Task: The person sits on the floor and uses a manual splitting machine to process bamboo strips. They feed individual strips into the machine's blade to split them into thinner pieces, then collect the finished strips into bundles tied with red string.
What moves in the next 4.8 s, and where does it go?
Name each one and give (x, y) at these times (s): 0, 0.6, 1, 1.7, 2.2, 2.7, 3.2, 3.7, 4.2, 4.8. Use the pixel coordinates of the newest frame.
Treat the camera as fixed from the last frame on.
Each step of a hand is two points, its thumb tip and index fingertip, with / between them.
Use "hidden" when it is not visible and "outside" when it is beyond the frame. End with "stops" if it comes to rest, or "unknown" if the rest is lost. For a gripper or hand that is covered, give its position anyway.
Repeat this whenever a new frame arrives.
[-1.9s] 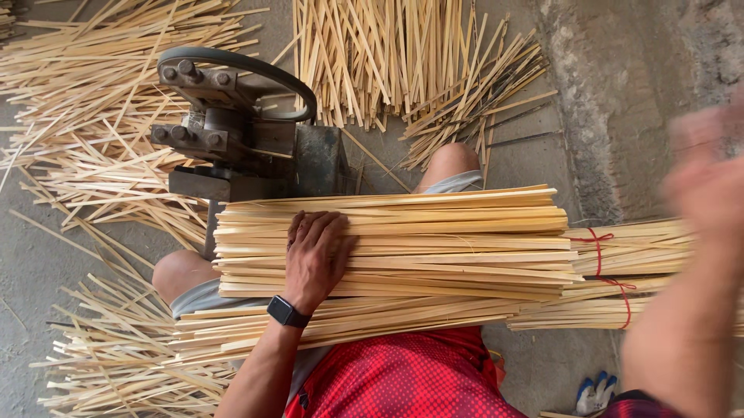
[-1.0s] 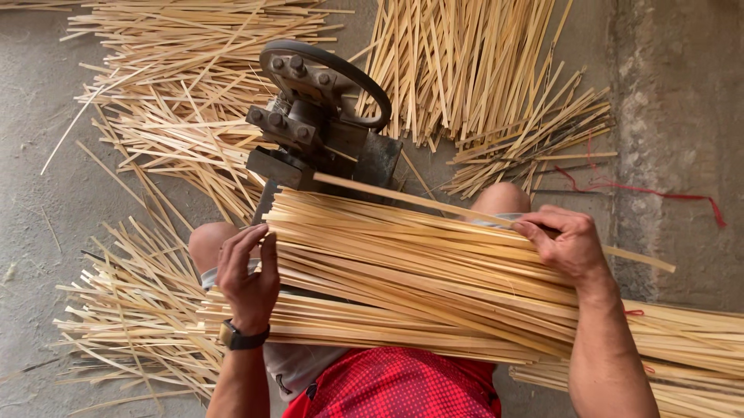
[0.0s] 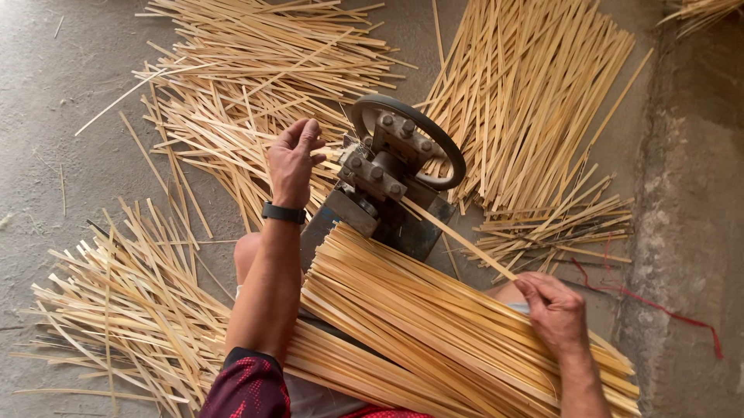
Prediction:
thin bamboo strip: (424, 214) (247, 93) (465, 118) (544, 294) (329, 146) (201, 100) (180, 118) (267, 155) (237, 140) (156, 116)
thin bamboo strip: hidden hidden hidden hidden hidden (490, 310) (523, 290) (494, 293) (500, 293) (527, 275)
left hand: (310, 126)/(312, 122) (287, 110)/(296, 98) (382, 177)/(388, 162) (310, 121)/(315, 122) (325, 136)/(332, 127) (244, 137)/(256, 130) (229, 151)/(233, 156) (287, 201)/(282, 205) (264, 175)/(271, 179) (246, 156)/(262, 157)
right hand: (523, 281)/(524, 276) (469, 294)/(470, 287) (468, 277)/(488, 251) (485, 259)/(492, 254) (464, 264)/(466, 258) (463, 310)/(466, 301) (531, 301)/(534, 284) (528, 312)/(535, 304) (531, 311)/(539, 303) (561, 307)/(568, 305)

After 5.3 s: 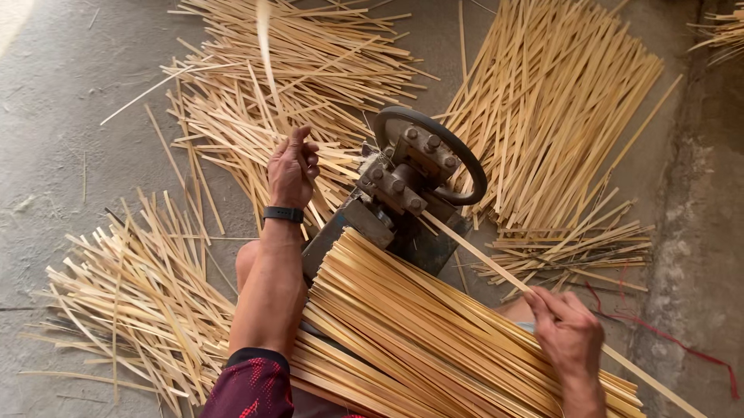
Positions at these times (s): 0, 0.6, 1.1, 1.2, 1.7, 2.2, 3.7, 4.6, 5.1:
thin bamboo strip: (271, 75) (252, 84) (273, 64) (383, 61) (321, 72) (279, 80) (537, 107) (294, 75) (247, 92)
thin bamboo strip: (558, 311) (341, 135) (378, 46) (478, 63) (582, 195) (514, 280) (552, 259) (423, 205) hidden
left hand: (296, 132)/(307, 136) (336, 125)/(343, 120) (349, 104)/(364, 101) (407, 157)/(421, 159) (383, 211)/(408, 213) (340, 137)/(342, 134) (414, 198)/(430, 210) (343, 127)/(342, 130) (319, 130)/(324, 137)
right hand: (530, 297)/(536, 289) (491, 276)/(496, 270) (501, 277)/(512, 253) (511, 261)/(526, 228) (605, 264)/(589, 268) (501, 274)/(503, 275) (510, 257)/(513, 239) (483, 258)/(486, 268) (474, 300)/(475, 293)

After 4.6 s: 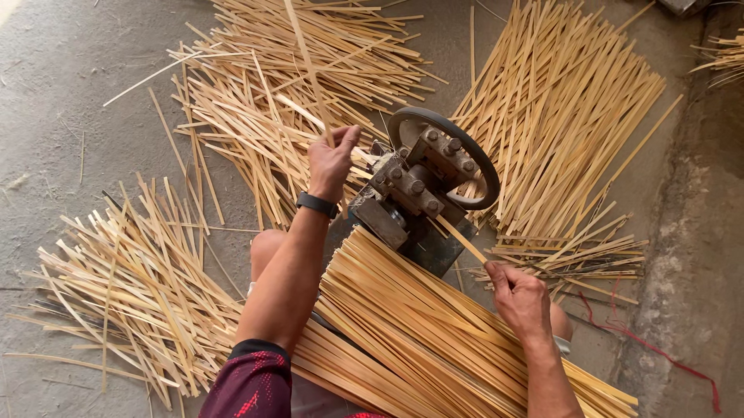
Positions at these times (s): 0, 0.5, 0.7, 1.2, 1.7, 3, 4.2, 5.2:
thin bamboo strip: (312, 75) (262, 89) (274, 85) (290, 84) (314, 81) (277, 76) (300, 85) (316, 101)
thin bamboo strip: hidden (509, 322) (514, 336) (549, 317) (434, 215) (553, 293) (327, 108) (308, 89)
thin bamboo strip: hidden hidden hidden (474, 313) (474, 313) (474, 313) (491, 314) (422, 209)
left hand: (357, 130)/(354, 133) (332, 132)/(335, 139) (330, 128)/(333, 134) (340, 132)/(347, 138) (360, 134)/(367, 135) (330, 107)/(344, 113) (337, 106)/(349, 114) (354, 128)/(361, 132)
right hand: (487, 269)/(489, 279) (476, 310)/(477, 303) (479, 327)/(480, 310) (531, 306)/(534, 302) (502, 280)/(506, 275) (566, 306)/(558, 305) (493, 315)/(489, 316) (490, 276)/(496, 265)

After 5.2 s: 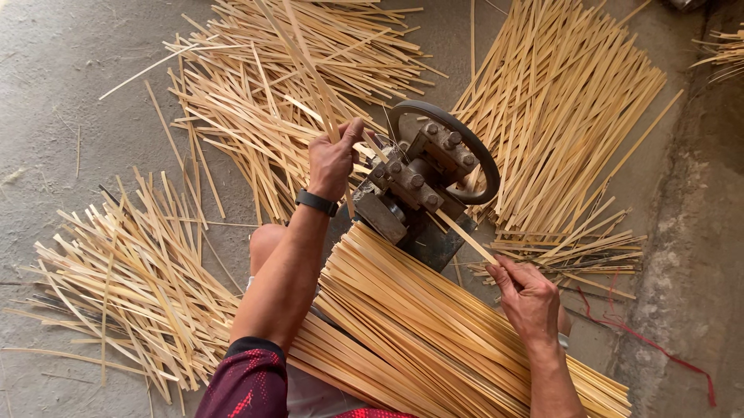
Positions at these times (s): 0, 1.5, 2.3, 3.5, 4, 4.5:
thin bamboo strip: (316, 93) (305, 96) (266, 68) (311, 87) (269, 44) (213, 47)
thin bamboo strip: (308, 81) (301, 85) (263, 62) (304, 75) (265, 40) (206, 41)
thin bamboo strip: (424, 203) (564, 312) (297, 78) (307, 75) (269, 44) (210, 45)
thin bamboo strip: hidden hidden hidden (380, 154) (341, 64) (301, 94)
left hand: (355, 121)/(362, 125) (349, 122)/(353, 132) (305, 74)/(320, 78) (351, 108)/(359, 113) (302, 13)/(319, 8) (237, 2)/(258, 4)
right hand: (492, 271)/(498, 260) (557, 310)/(559, 317) (477, 312)/(479, 309) (502, 272)/(503, 268) (502, 268)/(507, 247) (472, 276)/(480, 252)

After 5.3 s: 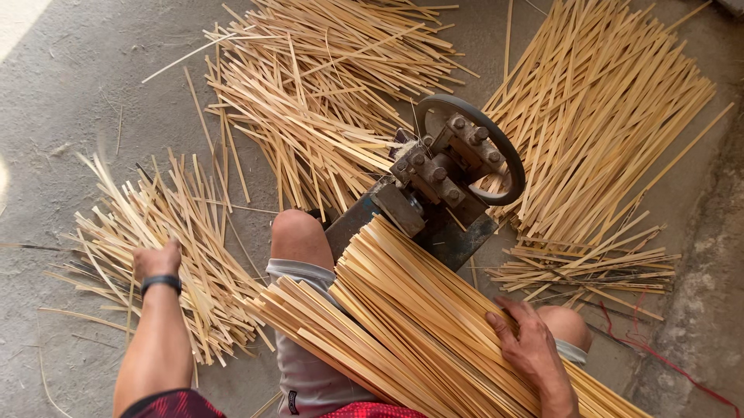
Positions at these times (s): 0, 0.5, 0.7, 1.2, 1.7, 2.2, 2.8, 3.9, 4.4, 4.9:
large bundle of bamboo strips: (465, 337) (471, 340) (476, 346) (468, 363) (479, 366) (500, 390) (487, 397) (463, 359) stops
smaller bundle of bamboo strips: (378, 360) (378, 360) (398, 376) (412, 376) (433, 381) (447, 399) (429, 399) (401, 359) stops
thin bamboo strip: hidden hidden hidden hidden hidden hidden (506, 369) (486, 261) (331, 76) (335, 105)
thin bamboo strip: hidden hidden hidden hidden hidden hidden hidden hidden (512, 348) (500, 338)
left hand: (173, 235)/(141, 242) (297, 344)/(310, 370) (335, 349)/(346, 362) (397, 339)/(397, 337) (397, 345)/(394, 350) (423, 349)/(424, 338) (406, 358)/(403, 375) (383, 125)/(386, 127) (353, 98)/(363, 89) (321, 88)/(341, 82)
right hand: (488, 312)/(499, 299) (469, 336)/(480, 317) (473, 355)/(475, 318) (462, 377)/(483, 331) (482, 396)/(483, 348) (478, 387)/(504, 344) (493, 369)/(498, 352) (514, 291)/(517, 286) (481, 328)/(484, 320) (496, 336)/(500, 328)

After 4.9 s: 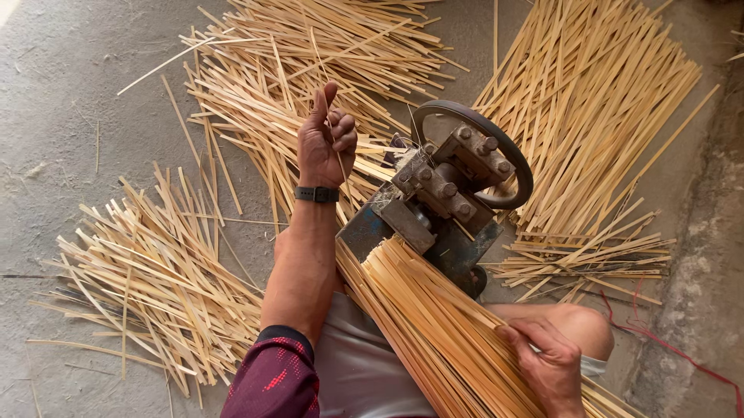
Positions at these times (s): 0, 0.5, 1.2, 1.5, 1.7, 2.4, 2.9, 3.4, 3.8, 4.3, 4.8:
thin bamboo strip: (328, 110) (328, 85) (349, 96) (296, 67) (479, 132) (324, 127) (324, 64) (349, 62) (295, 72) (273, 68) (333, 77)
thin bamboo strip: (511, 331) (598, 341) (356, 96) (289, 49) (494, 113) (562, 267) (591, 332) (404, 168) (300, 79) (301, 107) (345, 115)
thin bamboo strip: hidden hidden hidden hidden hidden hidden hidden hidden (517, 336) (536, 345) (571, 328)
left hand: (313, 95)/(332, 86) (357, 103)/(357, 117) (371, 104)/(382, 106) (315, 96)/(348, 101) (424, 217)/(443, 220) (348, 160)/(381, 151) (370, 122)/(374, 124) (384, 126)/(395, 131) (342, 109)/(361, 114) (310, 102)/(334, 106) (382, 127)/(384, 129)
right hand: (507, 330)/(510, 321) (525, 283)/(533, 271) (509, 284)/(513, 270) (520, 268)/(522, 247) (545, 232)/(538, 194) (644, 287)/(636, 281) (571, 320)/(574, 312) (515, 291)/(519, 281) (501, 333)/(499, 320) (528, 327)/(530, 308) (511, 274)/(513, 265)

